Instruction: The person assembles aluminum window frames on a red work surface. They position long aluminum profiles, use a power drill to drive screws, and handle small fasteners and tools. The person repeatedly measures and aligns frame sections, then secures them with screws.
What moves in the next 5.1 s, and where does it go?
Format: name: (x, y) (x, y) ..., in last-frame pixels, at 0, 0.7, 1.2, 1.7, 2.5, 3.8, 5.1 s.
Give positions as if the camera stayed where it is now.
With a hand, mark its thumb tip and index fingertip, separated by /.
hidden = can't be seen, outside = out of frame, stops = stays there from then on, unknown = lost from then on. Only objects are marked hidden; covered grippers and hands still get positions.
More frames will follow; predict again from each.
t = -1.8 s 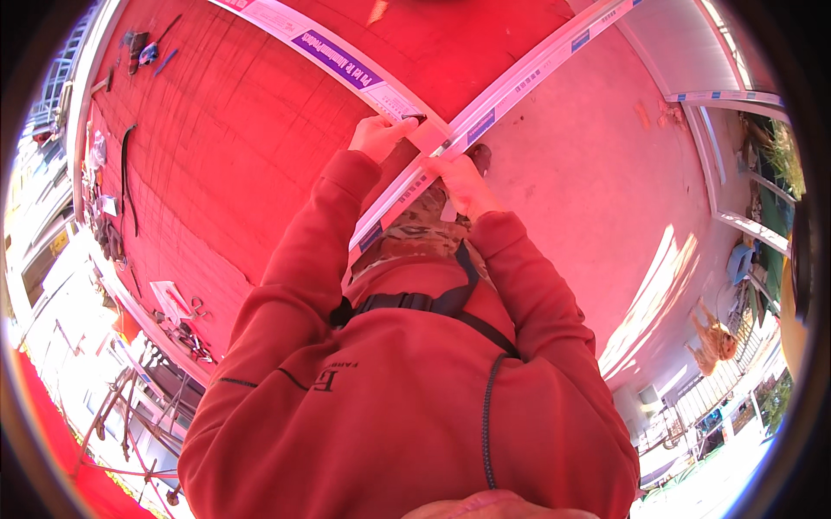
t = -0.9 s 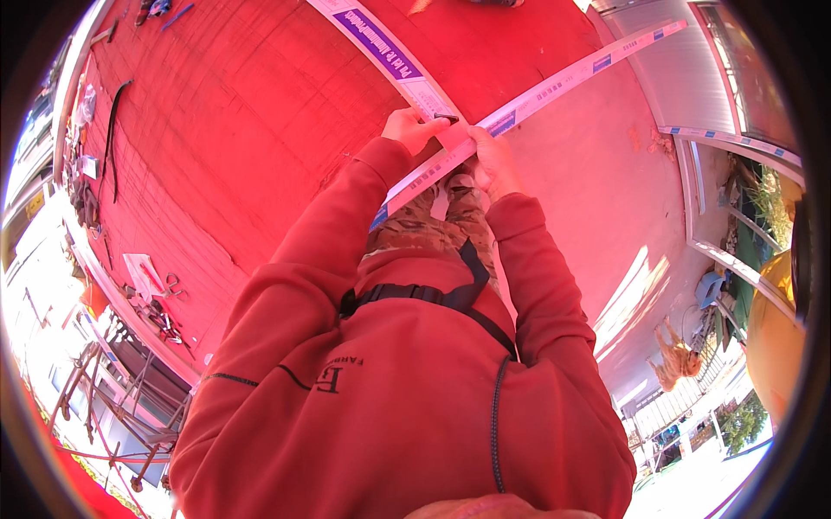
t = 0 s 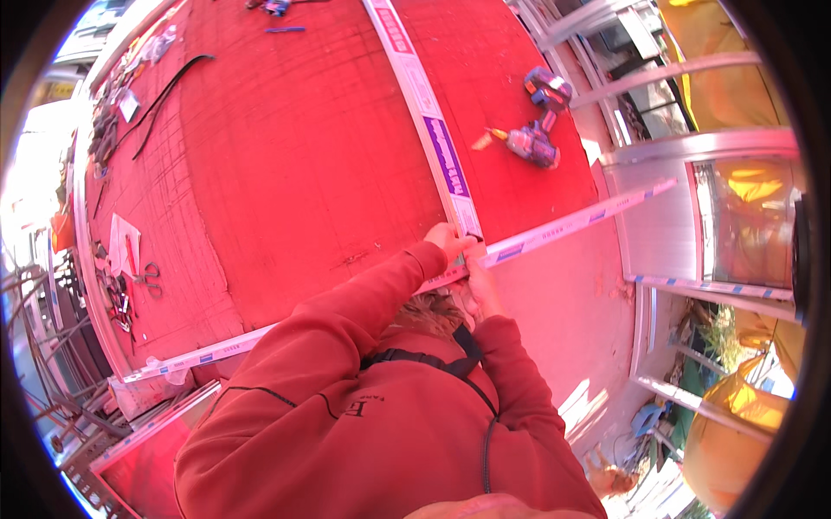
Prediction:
long aluminum profile with blue labels: (435, 282) (339, 291) (333, 286) (326, 291) (317, 295) (435, 279) (435, 279)
left hand: (470, 241)/(470, 238) (265, 301)/(243, 314) (257, 321)/(245, 330) (258, 317)/(248, 325) (255, 319)/(245, 326) (515, 159)/(497, 134) (537, 142)/(516, 145)
right hand: (470, 256)/(457, 256) (478, 236)/(463, 245) (506, 207)/(478, 215) (509, 211)/(480, 216) (497, 222)/(472, 231) (608, 319)/(592, 315) (683, 180)/(679, 183)

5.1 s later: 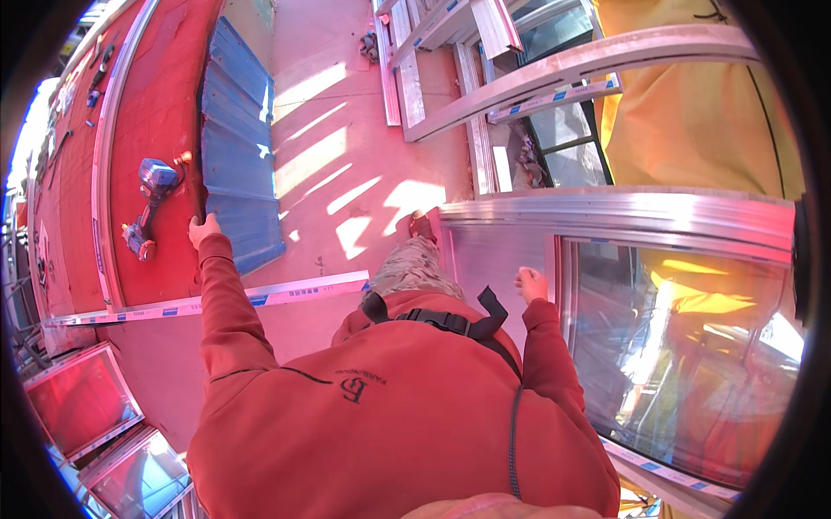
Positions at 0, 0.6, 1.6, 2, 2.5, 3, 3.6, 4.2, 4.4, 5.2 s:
left hand: (211, 212)/(196, 215) (208, 226)/(197, 233) (277, 153)/(277, 158) (233, 38)/(230, 43) outside outside outside outside outside outside
right hand: (521, 268)/(517, 272) (502, 152)/(504, 160) (360, 30)/(364, 30) outside outside outside unknown

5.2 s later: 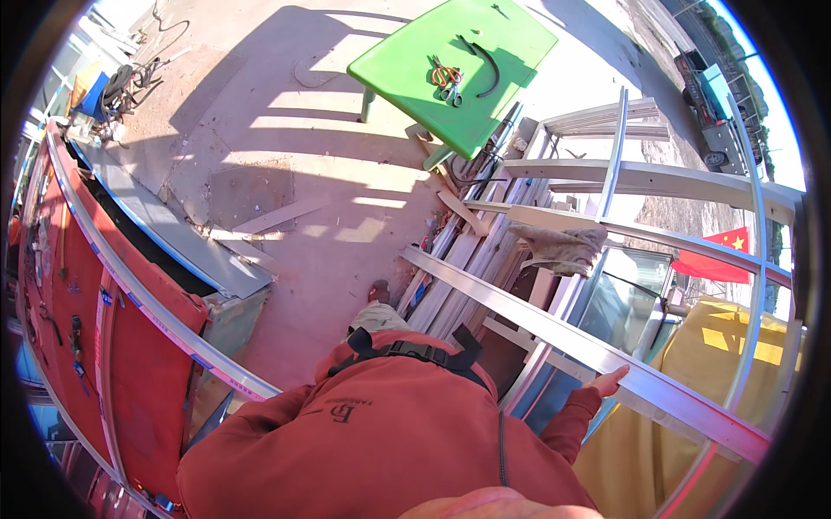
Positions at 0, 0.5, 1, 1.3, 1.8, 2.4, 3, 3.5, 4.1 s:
left hand: (322, 399)/(319, 387) (323, 339)/(318, 335) (259, 272)/(263, 278) (190, 211)/(196, 213) (84, 218)/(81, 223) (117, 254)/(123, 255) (109, 248)/(117, 244) (112, 247)/(120, 244) (104, 258)/(110, 257)
right hand: (629, 365)/(624, 365) (479, 302)/(480, 314) (388, 95)/(391, 99) (250, 99)/(255, 99) (132, 114)/(137, 113) (48, 186)/(48, 184) (49, 184)/(48, 181) (52, 194)/(48, 189) (53, 193)/(52, 195)

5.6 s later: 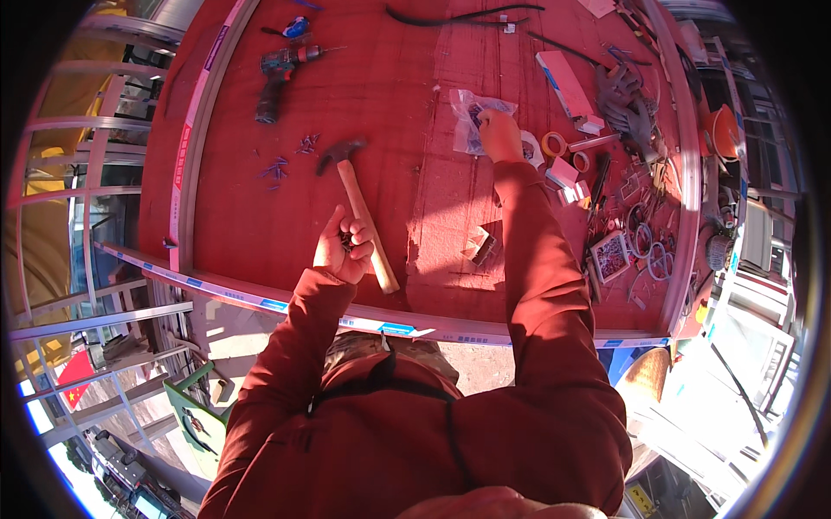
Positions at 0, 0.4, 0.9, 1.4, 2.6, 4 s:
handful of short silver screws: (347, 240) (307, 297) (309, 294) (295, 301) (316, 295) (193, 382)
handful of long bluish screws: (478, 117) (470, 126) (497, 138) (532, 176) (519, 158) (197, 322)
left hand: (339, 206)/(341, 227) (295, 270)/(300, 290) (299, 267)/(303, 287) (285, 273)/(288, 293) (306, 268)/(308, 288) (181, 365)/(188, 377)
right hand: (481, 122)/(481, 118) (465, 136)/(475, 123) (501, 122)/(504, 117) (548, 160)/(548, 158) (524, 139)/(519, 147) (207, 268)/(207, 288)

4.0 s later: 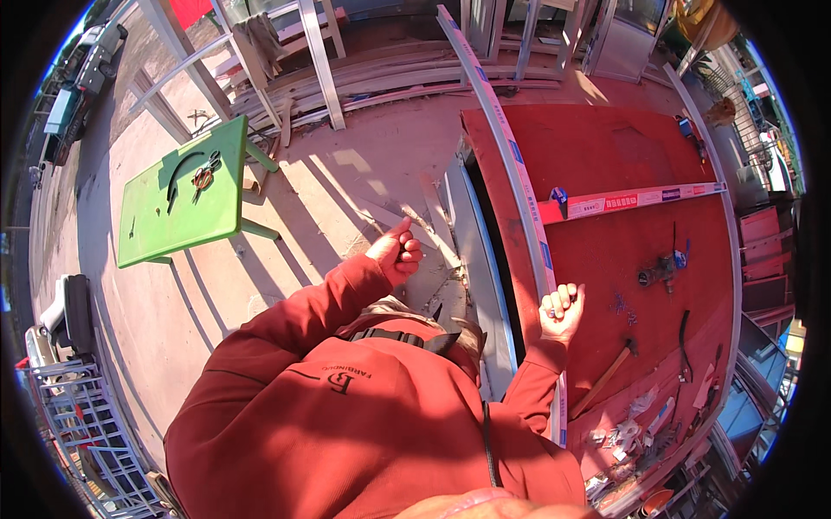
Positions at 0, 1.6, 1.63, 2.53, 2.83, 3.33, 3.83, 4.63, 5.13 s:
handful of short silver screws: (400, 250) (373, 5) (376, 3) outside outside (583, 23) (599, 44) (701, 124) (714, 212)
handful of long bluish screws: (562, 306) (464, 12) (464, 10) (479, 35) (504, 53) (543, 81) (636, 88) (712, 155) (710, 221)
left hand: (411, 220)/(402, 240) (382, 0)/(374, 2) outside/(377, 1) outside outside (590, 28)/(585, 25) (603, 48)/(602, 46) (704, 134)/(701, 131) (717, 221)/(715, 221)
right hand: (585, 288)/(576, 298) (482, 21)/(476, 23) (483, 20)/(477, 22) (492, 56)/(484, 51) (508, 69)/(501, 65) (542, 96)/(536, 92) (634, 102)/(629, 97) (708, 168)/(705, 164) (706, 230)/(703, 228)

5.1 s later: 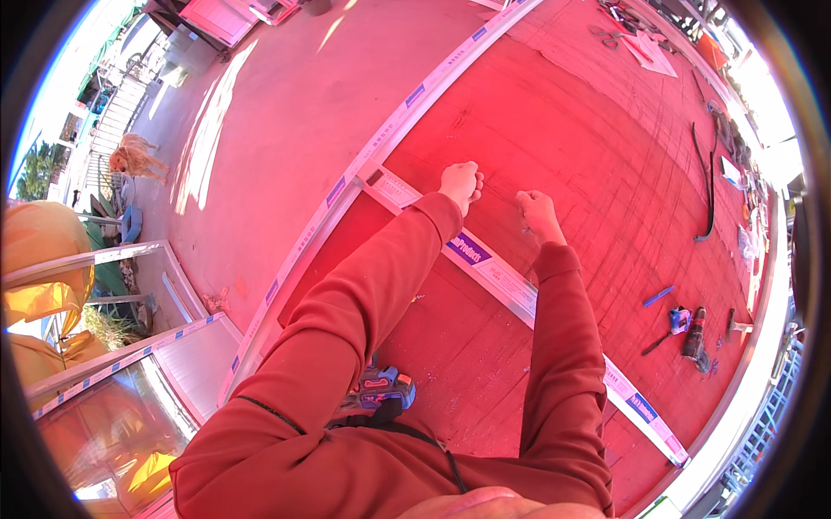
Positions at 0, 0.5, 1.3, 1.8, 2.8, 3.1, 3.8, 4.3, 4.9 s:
cordless impact driver with yellow bit: (379, 387) (379, 387) (369, 351) (370, 351) (340, 374) (301, 353) (319, 339) (298, 318) (286, 299)
handful of short silver screws: (467, 183) (507, 167) stops
handful of long bluish screws: (531, 210) (527, 187) stops
left hand: (474, 161)/(479, 168) (396, 177)/(409, 172) (244, 414)/(250, 428) (192, 370)/(196, 382) (204, 278)/(202, 289) (212, 260)/(210, 267) (284, 144)/(285, 148) (471, 139)/(478, 140) (504, 156)/(506, 156)
right hand: (520, 192)/(518, 200) (556, 216)/(570, 204) (394, 328)/(404, 326) (389, 331)/(418, 330) (358, 367)/(366, 375) (327, 346)/(333, 347) (333, 328)/(332, 333) (302, 307)/(309, 315) (290, 282)/(292, 294)

